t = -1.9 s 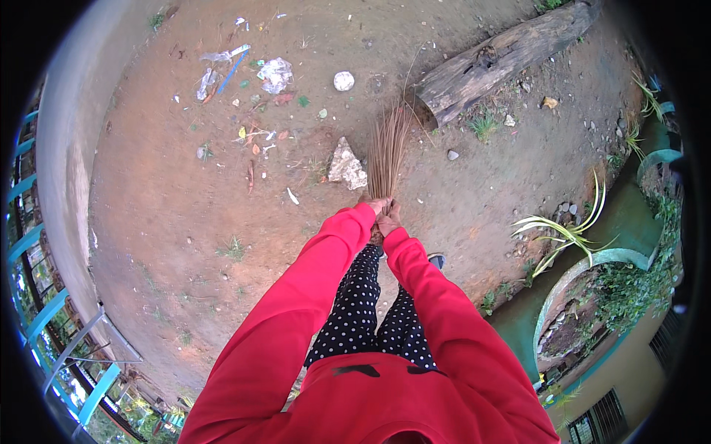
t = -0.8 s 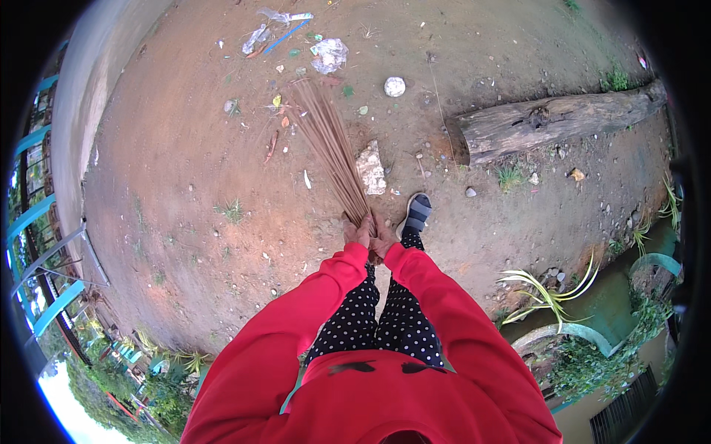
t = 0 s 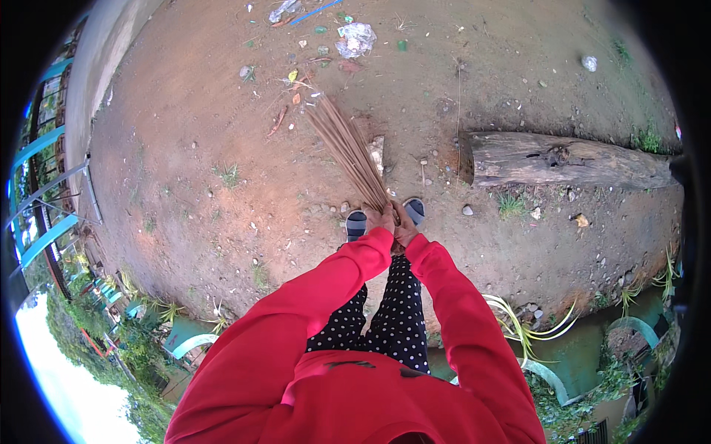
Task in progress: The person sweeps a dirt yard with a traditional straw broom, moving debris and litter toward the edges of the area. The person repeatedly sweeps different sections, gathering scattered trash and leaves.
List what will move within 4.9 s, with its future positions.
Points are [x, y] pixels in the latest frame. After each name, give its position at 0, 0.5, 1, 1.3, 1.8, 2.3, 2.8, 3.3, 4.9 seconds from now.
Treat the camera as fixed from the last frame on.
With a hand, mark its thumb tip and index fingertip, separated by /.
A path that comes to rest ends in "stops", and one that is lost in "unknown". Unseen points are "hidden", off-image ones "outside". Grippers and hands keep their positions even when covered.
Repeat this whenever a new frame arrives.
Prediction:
straw broom: [355, 164] [430, 137] [306, 147] [372, 104] [335, 91] [277, 95] [319, 67] [319, 66] [312, 23]
round white lid: [589, 63] [648, 87] hidden hidden hidden hidden hidden hidden hidden
crumpled white plastic wrapper: [355, 40] [355, 40] [355, 40] [356, 34] [368, 34] [503, 53] stops
long curled brown leaf: [279, 120] [279, 120] [290, 93] [298, 76] [452, 65] stops
left hand: [393, 202]/[374, 201] [415, 188]/[401, 170] [339, 172]/[330, 177] [352, 158]/[343, 137] [337, 130]/[332, 124] [301, 114]/[294, 120] [309, 117]/[311, 118] [351, 97]/[345, 101] [322, 54]/[316, 56]
right hand: [384, 225]/[395, 201] [394, 205]/[423, 185] [327, 186]/[342, 170] [327, 173]/[367, 155] [320, 137]/[344, 128] [297, 125]/[309, 114] [294, 130]/[323, 118] [335, 92]/[352, 87] [303, 44]/[328, 45]

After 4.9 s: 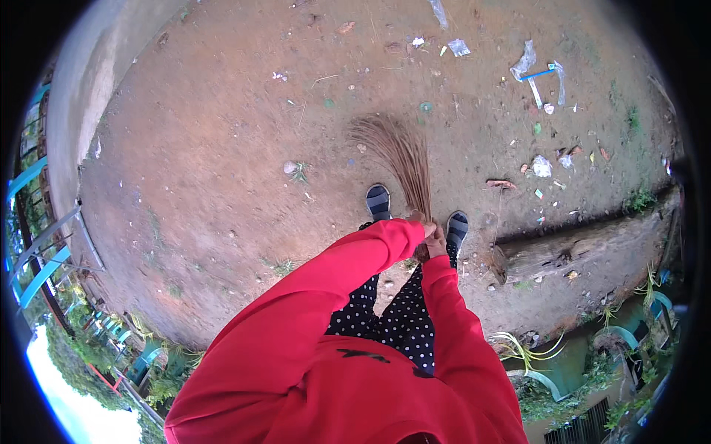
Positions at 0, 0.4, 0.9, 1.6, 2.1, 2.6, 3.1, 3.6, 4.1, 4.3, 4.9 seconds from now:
straw broom: [411, 175] [340, 152] [430, 130] [427, 107] [286, 107] [366, 35] [363, 5] outside outside outside [408, 28]
long clear plastic wrapper: [439, 12] [439, 12] [439, 12] [439, 12] [439, 12] outside outside stops
left hand: [427, 226]/[413, 213] [371, 196]/[351, 186] [405, 182]/[396, 154] [400, 161]/[390, 131] [322, 123]/[317, 131] [359, 88]/[342, 68] [356, 39]/[351, 30] [283, 7]/[273, 12] [304, 13]/[291, 7] [336, 26]/[321, 20] [431, 67]/[409, 61]
right hand: [421, 231]/[433, 217] [360, 210]/[374, 180] [385, 187]/[419, 170] [383, 163]/[418, 150] [313, 133]/[320, 115] [342, 96]/[370, 79] [338, 39]/[367, 38] [274, 14]/[289, 7] [292, 26]/[318, 13] [324, 30]/[344, 30] [424, 62]/[436, 60]

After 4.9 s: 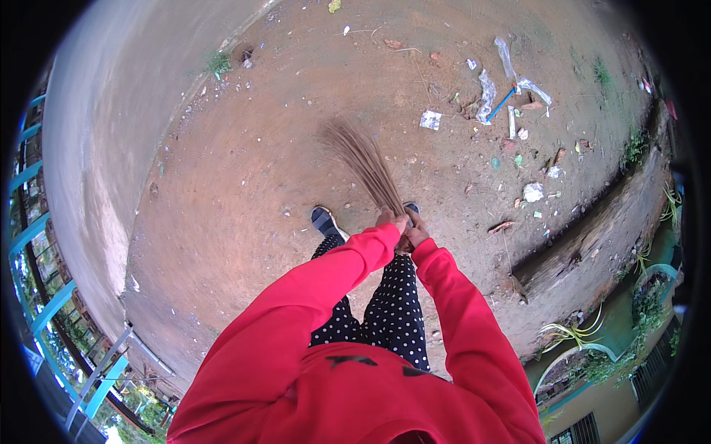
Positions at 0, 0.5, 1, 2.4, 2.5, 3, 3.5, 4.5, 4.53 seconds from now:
straw broom: [375, 178] [431, 211] [507, 169] [515, 225] [537, 202] [536, 151] [377, 79] [380, 36] [399, 33]
left hand: [409, 215]/[388, 207] [474, 242]/[457, 234] [512, 220]/[496, 195] [539, 257]/[536, 260] [545, 238]/[542, 241] [542, 187]/[536, 186] [422, 129]/[404, 120] [393, 69]/[379, 67] [410, 69]/[395, 64]
right hand: [402, 221]/[411, 203] [467, 253]/[468, 231] [506, 229]/[519, 207] [535, 264]/[542, 244] [540, 246]/[549, 230] [537, 193]/[548, 182] [407, 138]/[414, 114] [380, 69]/[400, 68] [397, 69]/[420, 72]

